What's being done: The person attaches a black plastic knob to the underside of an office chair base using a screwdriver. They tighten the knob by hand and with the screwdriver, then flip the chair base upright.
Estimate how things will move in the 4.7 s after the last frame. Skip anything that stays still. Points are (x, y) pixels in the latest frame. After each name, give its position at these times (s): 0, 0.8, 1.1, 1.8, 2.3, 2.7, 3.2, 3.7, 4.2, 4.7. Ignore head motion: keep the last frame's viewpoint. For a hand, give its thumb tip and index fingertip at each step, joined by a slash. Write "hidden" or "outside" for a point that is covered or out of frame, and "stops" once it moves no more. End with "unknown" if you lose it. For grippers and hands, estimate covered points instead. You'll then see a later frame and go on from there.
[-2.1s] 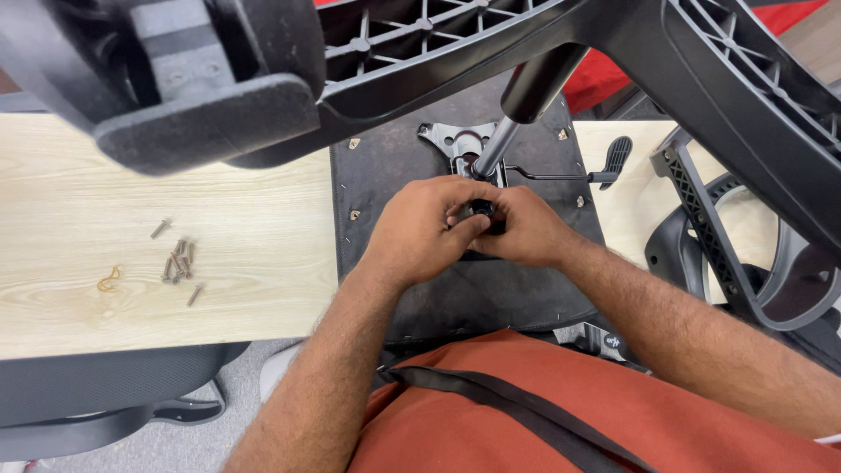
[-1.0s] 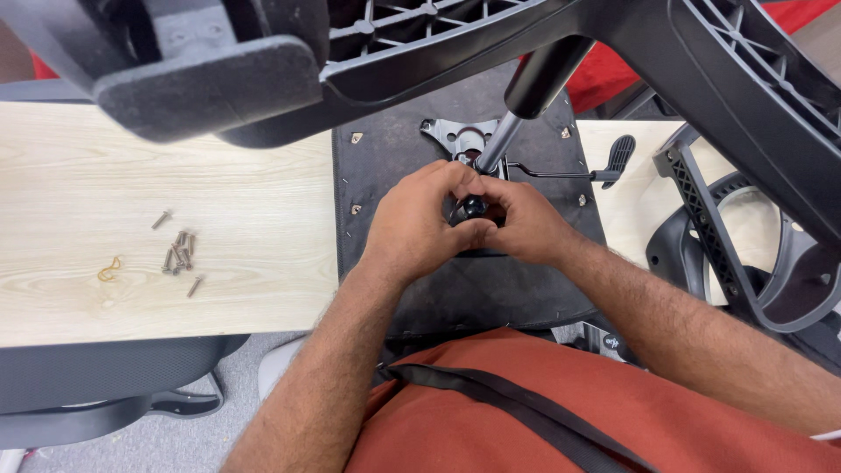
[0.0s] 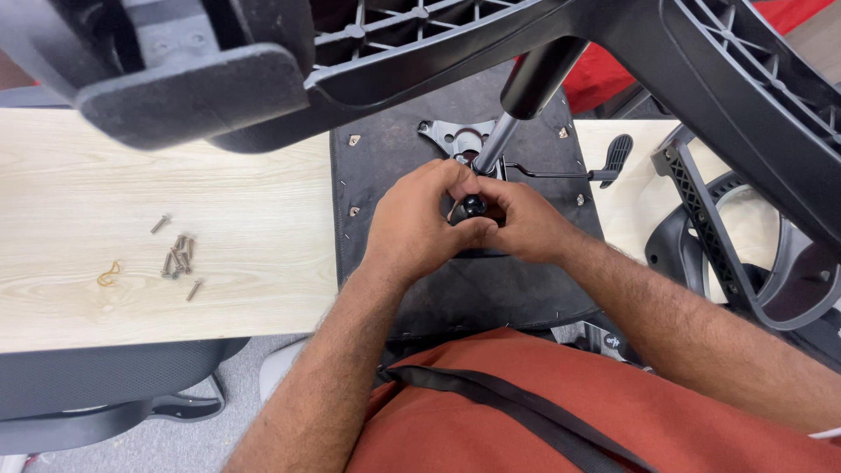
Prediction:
left hand: (489, 228)/(465, 198) (486, 231)/(466, 203) (478, 226)/(493, 190) (486, 220)/(485, 183) (488, 228)/(479, 200) (484, 221)/(493, 187) (491, 226)/(472, 201) (479, 212)/(491, 188) (494, 227)/(472, 203) (479, 224)/(482, 195)
right hand: (459, 236)/(455, 203) (462, 242)/(454, 207) (465, 236)/(462, 226) (468, 238)/(452, 212) (462, 250)/(452, 213) (463, 237)/(458, 219) (461, 236)/(452, 205) (466, 239)/(450, 204) (462, 237)/(450, 210) (466, 248)/(452, 215)

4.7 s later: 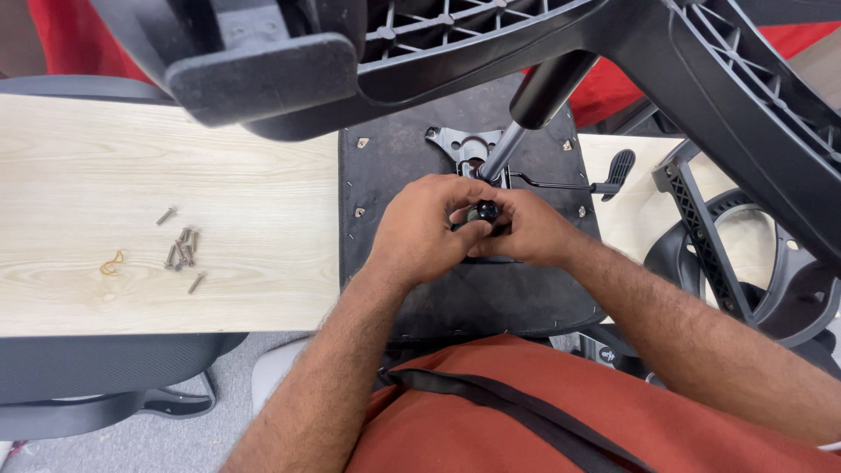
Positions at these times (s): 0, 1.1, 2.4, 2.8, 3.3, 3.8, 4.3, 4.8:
left hand: (484, 228)/(488, 200) (500, 232)/(477, 203) (486, 226)/(497, 194) (494, 232)/(476, 197) (487, 222)/(496, 191) (494, 231)/(485, 184) (493, 228)/(493, 202) (464, 239)/(467, 175)

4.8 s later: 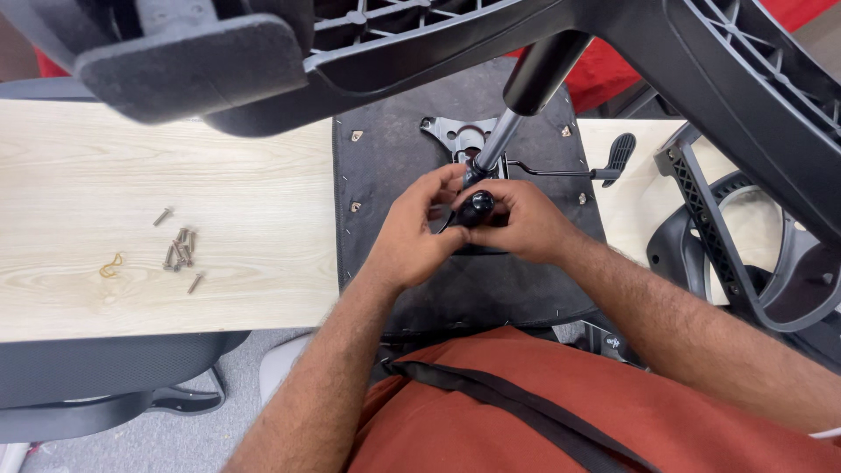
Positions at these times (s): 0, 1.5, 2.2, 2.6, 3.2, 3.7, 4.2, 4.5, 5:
left hand: (463, 235)/(464, 169) (464, 238)/(460, 217) (453, 236)/(466, 204) (459, 234)/(451, 209) (476, 213)/(490, 179) (494, 235)/(485, 199) (484, 231)/(496, 190) (478, 217)/(457, 187) (443, 241)/(459, 200)
right hand: (463, 236)/(458, 214) (460, 225)/(471, 192) (476, 231)/(462, 182) (463, 230)/(471, 196) (461, 240)/(459, 201) (453, 235)/(450, 226) (454, 233)/(446, 219) (451, 226)/(461, 169) (467, 218)/(456, 180)

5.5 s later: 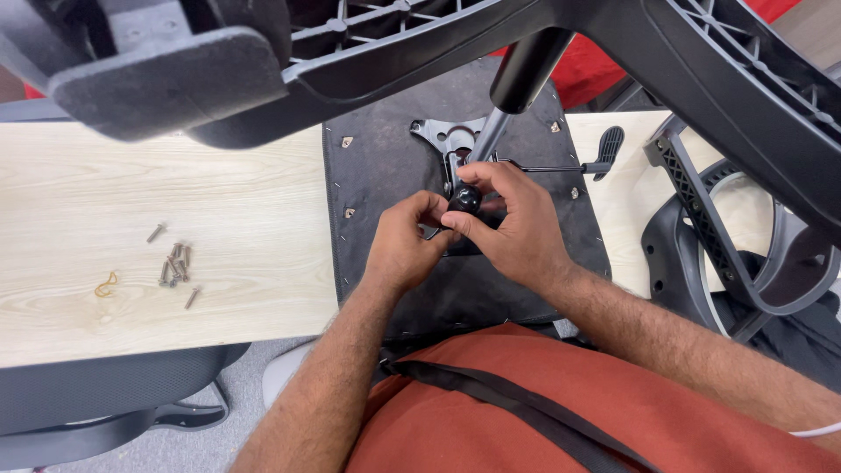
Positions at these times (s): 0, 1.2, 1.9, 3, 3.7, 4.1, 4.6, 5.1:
left hand: (456, 235)/(447, 216) (459, 240)/(455, 197) (460, 241)/(452, 218) (462, 239)/(456, 215) (460, 235)/(453, 218) (461, 239)/(463, 203) (461, 233)/(458, 214) (460, 237)/(467, 208)
right hand: (445, 219)/(458, 180) (467, 221)/(454, 182) (452, 224)/(456, 182) (458, 224)/(458, 185) (451, 224)/(454, 178) (465, 224)/(451, 183) (454, 226)/(459, 174) (471, 218)/(457, 170)

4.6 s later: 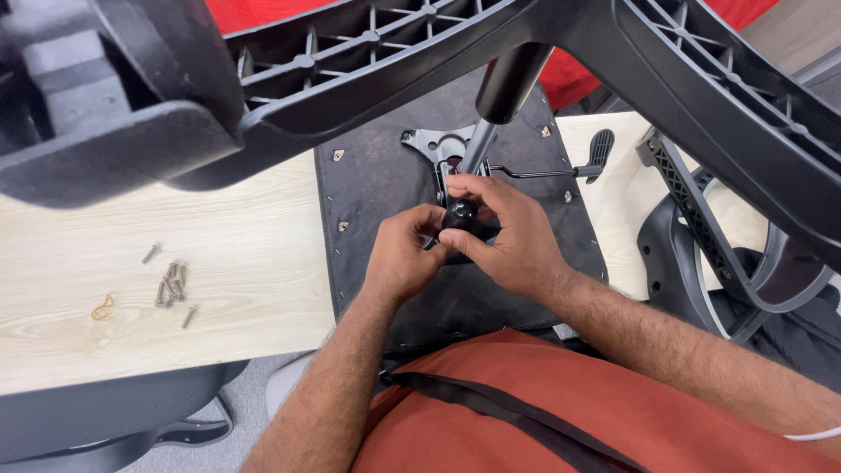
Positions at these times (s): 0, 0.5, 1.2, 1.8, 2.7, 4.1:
right hand: (445, 236)/(448, 184) (462, 228)/(446, 181) (458, 232)/(446, 183) (449, 234)/(445, 187) (446, 240)/(440, 185) (456, 233)/(442, 186)

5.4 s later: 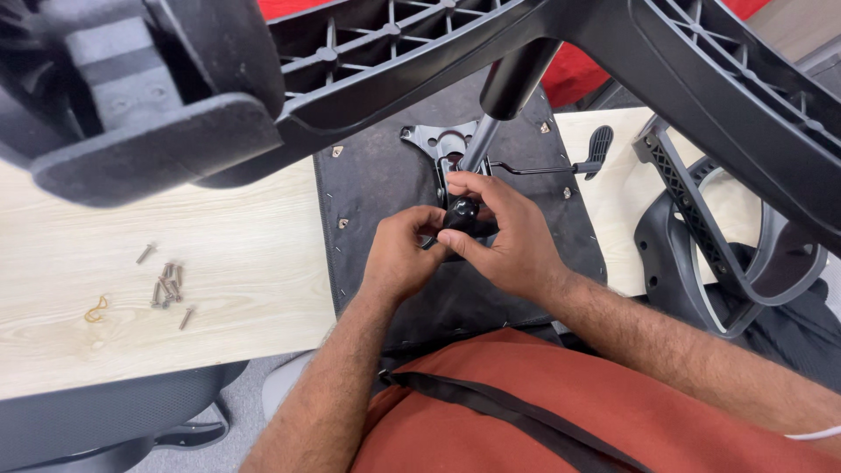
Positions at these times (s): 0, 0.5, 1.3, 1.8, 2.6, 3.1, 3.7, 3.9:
left hand: (452, 241)/(450, 222) (456, 244)/(460, 202) (436, 226)/(437, 176) (477, 210)/(480, 190) (471, 220)/(481, 177) (475, 225)/(466, 193) (474, 227)/(475, 198) (476, 225)/(458, 195)
right hand: (447, 237)/(452, 181) (460, 231)/(446, 182) (454, 228)/(458, 173) (448, 238)/(456, 177) (455, 235)/(450, 210) (452, 243)/(448, 216) (446, 238)/(450, 196) (450, 241)/(453, 195)

